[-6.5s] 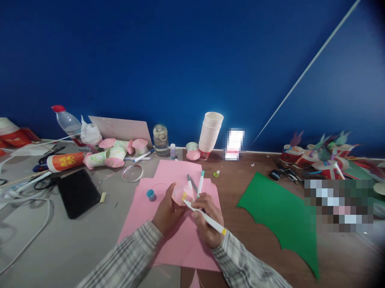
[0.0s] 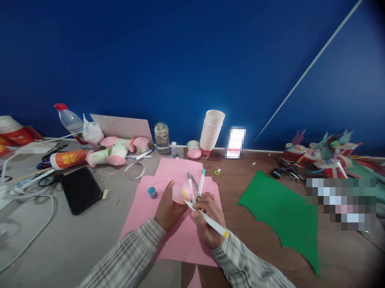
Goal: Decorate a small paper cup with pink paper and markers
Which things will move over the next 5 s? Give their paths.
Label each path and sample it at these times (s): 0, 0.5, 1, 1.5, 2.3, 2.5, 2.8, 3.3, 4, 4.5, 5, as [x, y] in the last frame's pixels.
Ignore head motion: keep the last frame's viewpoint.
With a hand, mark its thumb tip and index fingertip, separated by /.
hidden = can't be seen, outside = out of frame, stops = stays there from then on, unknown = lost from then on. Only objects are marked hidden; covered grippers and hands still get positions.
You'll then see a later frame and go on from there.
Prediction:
white marker with yellow end: [208, 218] [206, 219] [206, 218] [202, 219] [208, 219] [206, 218] [208, 219] [208, 219] [205, 219] [216, 205] [216, 204]
right hand: [196, 210]/[192, 210] [195, 210]/[191, 210] [196, 210]/[192, 210] [192, 210]/[188, 210] [197, 209]/[193, 210] [196, 209]/[193, 210] [197, 209]/[193, 210] [196, 210]/[192, 211] [194, 211]/[190, 209] [207, 197]/[203, 197] [207, 198]/[202, 197]

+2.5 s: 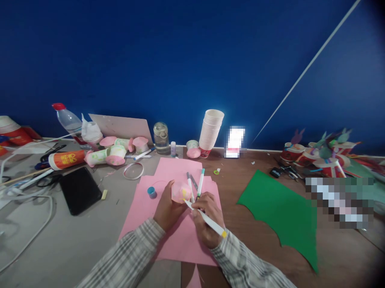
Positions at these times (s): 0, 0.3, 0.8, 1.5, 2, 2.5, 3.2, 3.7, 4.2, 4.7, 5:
white marker with yellow end: [206, 218] [207, 218] [207, 219] [204, 219] [216, 204] [215, 203] [210, 206] [207, 209] stops
right hand: [196, 208]/[192, 209] [196, 209]/[192, 210] [195, 210]/[191, 211] [193, 210]/[190, 208] [207, 197]/[202, 197] [206, 197]/[202, 196] [201, 200]/[197, 198] [197, 203]/[194, 200] stops

